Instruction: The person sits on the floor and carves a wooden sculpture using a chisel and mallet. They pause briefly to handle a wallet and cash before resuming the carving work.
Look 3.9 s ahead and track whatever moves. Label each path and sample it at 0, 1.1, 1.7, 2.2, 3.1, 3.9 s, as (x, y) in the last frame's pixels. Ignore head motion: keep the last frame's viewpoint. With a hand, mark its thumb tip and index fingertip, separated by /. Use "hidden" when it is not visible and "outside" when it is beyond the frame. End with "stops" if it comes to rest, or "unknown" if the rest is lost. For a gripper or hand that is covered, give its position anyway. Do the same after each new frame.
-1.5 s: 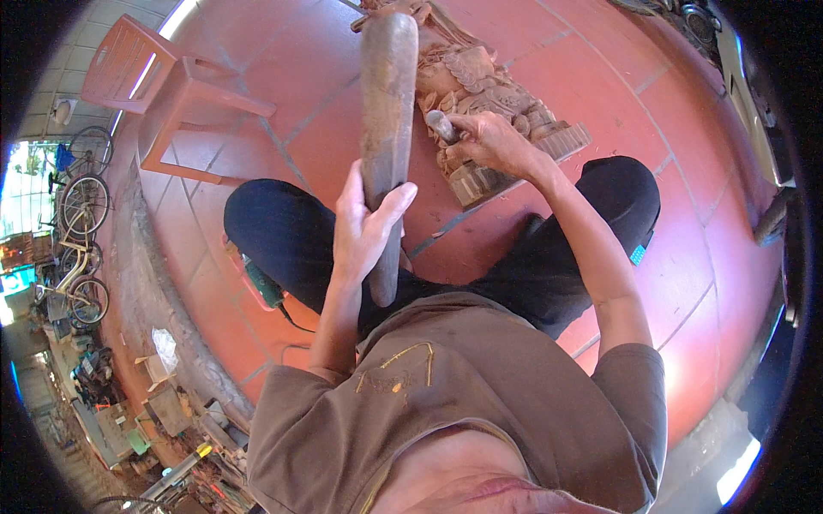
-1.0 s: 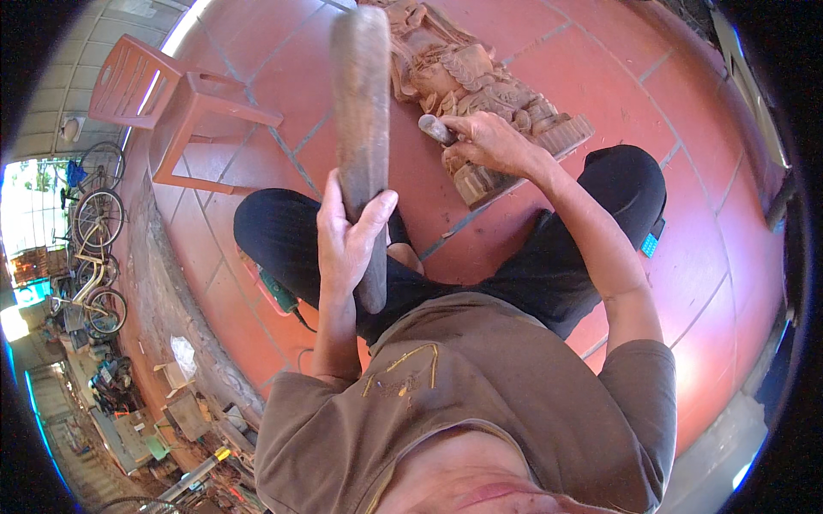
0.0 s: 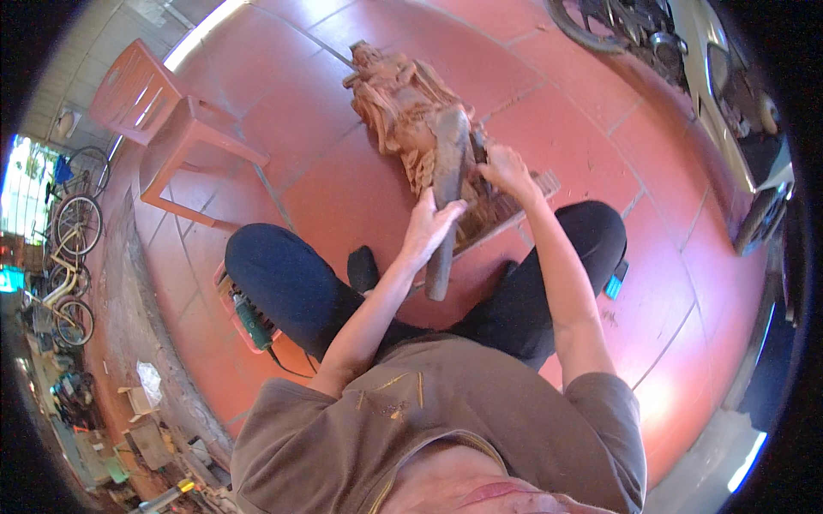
dark purple cloth pouch: hidden hidden hidden hidden (394, 318) (327, 293)
left hand: (461, 203)/(446, 193) (418, 324)/(423, 317) (399, 322)/(398, 321) (378, 351)/(379, 338) (389, 306)/(384, 307) (327, 297)/(329, 296)
right hand: (477, 166)/(488, 155) (469, 155)/(473, 134) (465, 156)/(467, 138) (461, 158)/(458, 139) (408, 328)/(400, 326) (329, 309)/(337, 313)

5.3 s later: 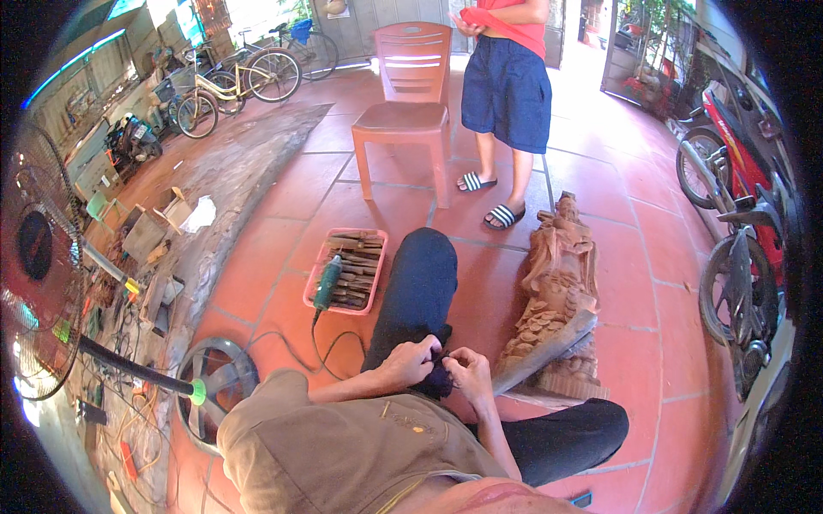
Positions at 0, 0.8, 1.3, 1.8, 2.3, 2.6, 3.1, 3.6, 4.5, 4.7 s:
dark purple cloth pouch: (438, 364) (458, 353) (449, 350) (445, 361) (451, 356) (461, 354) (430, 382) stops
folded wad of banknotes: hidden hidden hidden hidden hidden (398, 332) (446, 273) (494, 342) stops
left hand: (430, 367)/(434, 353) (439, 372)/(441, 363) (426, 366)/(439, 352) (433, 360)/(444, 350) (411, 356)/(417, 352) (388, 330)/(395, 326) (442, 274)/(447, 272) (486, 341)/(487, 336) (488, 321)/(487, 323) (487, 323)/(487, 327)
right hand: (446, 360)/(447, 363) (440, 368)/(443, 371) (473, 348)/(478, 329) (466, 357)/(468, 352) (493, 339)/(495, 346) (507, 336)/(507, 343) (501, 341)/(506, 328) (506, 344)/(506, 334) (527, 341)/(505, 333) (519, 341)/(502, 337)

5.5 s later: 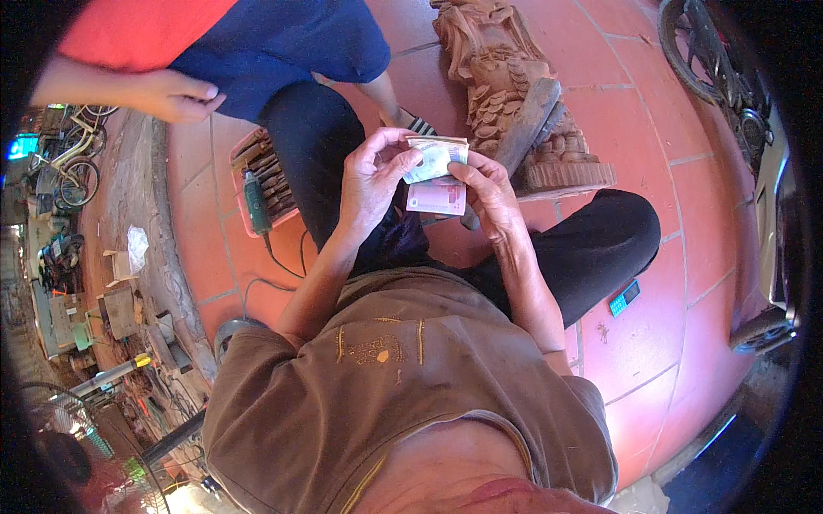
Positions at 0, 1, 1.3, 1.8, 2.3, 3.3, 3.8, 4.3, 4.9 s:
folded wad of banknotes: (437, 172) (449, 163) (457, 167) (476, 156) (483, 155) (460, 174) (429, 171) (360, 209) (393, 240)
single banknote: hidden hidden (439, 170) (395, 139) (345, 87) hidden hidden hidden hidden
left hand: (421, 154)/(416, 136) (427, 192)/(426, 185) (418, 174)/(409, 171) (369, 126)/(368, 136) (280, 103)/(290, 96) (441, 171)/(460, 164) (416, 182)/(417, 161) (359, 216)/(352, 216) (390, 249)/(383, 243)
right hand: (452, 163)/(439, 155) (458, 153)/(454, 146) (463, 151)/(460, 145) (483, 144)/(478, 137) (493, 142)/(485, 133) (476, 160)/(458, 149) (449, 168)/(437, 154) (404, 228)/(413, 214) (403, 221)/(402, 217)

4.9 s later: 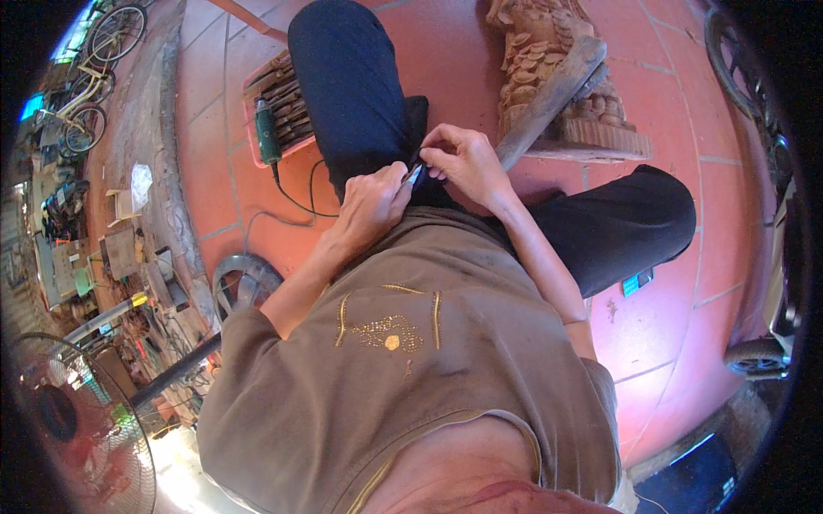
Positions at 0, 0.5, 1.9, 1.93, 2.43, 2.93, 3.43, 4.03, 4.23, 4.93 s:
dark purple cloth pouch: (431, 190) hidden (494, 159) (496, 159) (430, 127) (436, 159) (441, 189) (443, 185) (453, 183) (469, 210)
left hand: (409, 183)/(402, 176) (425, 179)/(428, 168) (481, 162)/(487, 136) (489, 160)/(492, 136) (416, 124)/(412, 131) (444, 179)/(444, 169) (412, 206)/(419, 194) (421, 210)/(418, 193) (421, 209)/(420, 196) (414, 233)/(419, 214)
right hand: (427, 153)/(426, 149) (423, 164)/(427, 157) (495, 131)/(494, 121) (493, 130)/(493, 119) (429, 208)/(432, 199) (437, 181)/(434, 190) (460, 207)/(453, 202) (466, 211)/(470, 198) (470, 203)/(472, 198) (466, 196)/(471, 185)

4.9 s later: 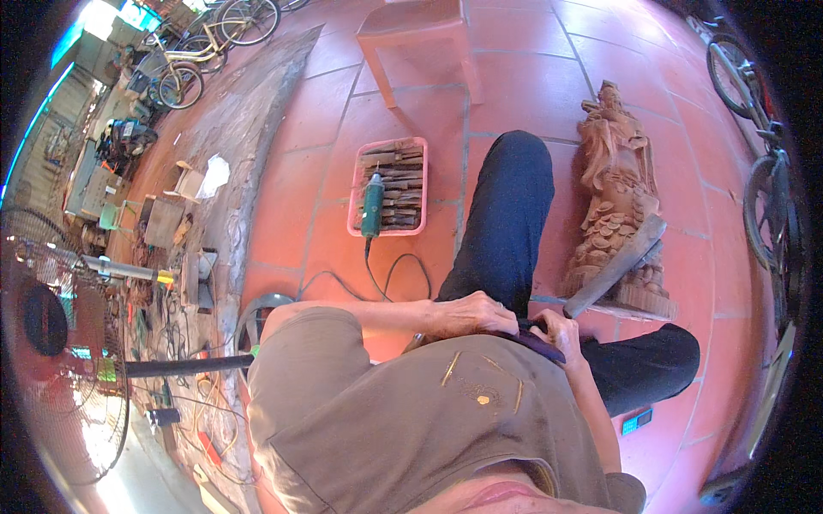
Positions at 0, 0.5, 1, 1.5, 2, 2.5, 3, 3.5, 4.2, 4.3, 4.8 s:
long wooden mallet: (616, 267) (616, 267) (616, 267) (616, 267) (616, 267) (616, 267) (610, 261) (605, 256) (606, 205) (606, 211) (621, 206)
carving chisel: (646, 257) (646, 257) (646, 257) (646, 257) (646, 257) (646, 257) (639, 259) (665, 256) (673, 252) (668, 251) (663, 248)
left hand: (500, 348)/(506, 335) (512, 332)/(522, 327) (509, 334)/(522, 327) (492, 347)/(497, 336) (484, 351)/(496, 349) (599, 282)/(611, 254) (593, 292)/(599, 251) (593, 282)/(594, 266) (602, 258)/(598, 236) (602, 264)/(601, 240) (608, 253)/(608, 223)
right hand: (531, 328)/(537, 320) (531, 330)/(539, 320) (533, 327)/(538, 322) (523, 341)/(527, 335) (585, 332)/(583, 325) (684, 287)/(682, 281) (644, 246)/(650, 259) (678, 243)/(671, 251) (673, 240)/(673, 246) (667, 240)/(669, 246) (657, 239)/(666, 244)

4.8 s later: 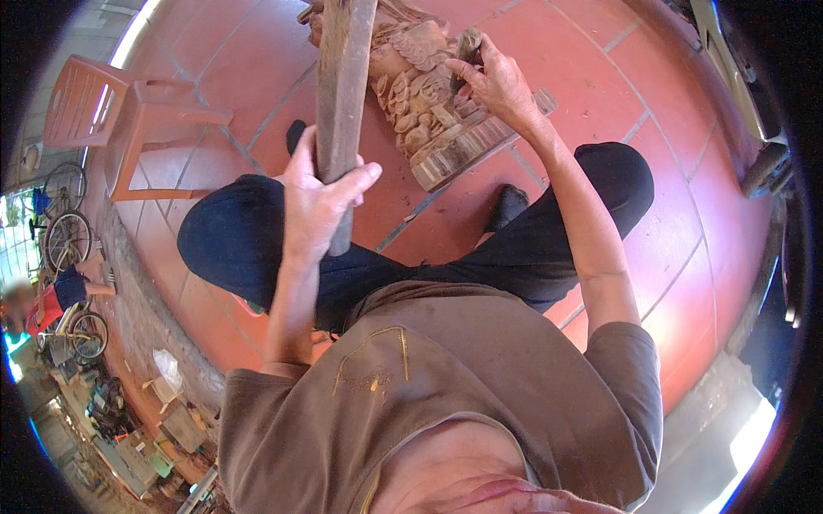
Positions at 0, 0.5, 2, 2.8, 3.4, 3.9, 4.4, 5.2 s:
long wooden mallet: (339, 109) (303, 61) (418, 40) (415, 78) (420, 81) (418, 64) (394, 34) (370, 21)
carving chisel: (465, 62) (472, 71) (470, 87) (479, 95) (479, 97) (471, 87) (463, 68) (446, 55)
left hand: (377, 165)/(349, 137) (344, 75)/(337, 35) (400, 94)/(389, 21) (408, 110)/(406, 56) (413, 115)/(396, 78) (415, 100)/(403, 44) (403, 73)/(376, 10) (396, 49)/(374, 4)
right hand: (449, 62)/(468, 53) (456, 77)/(476, 70) (454, 100)/(469, 92) (459, 100)/(473, 93) (454, 98)/(467, 93) (457, 95)/(470, 88) (449, 83)/(462, 75) (433, 73)/(455, 67)

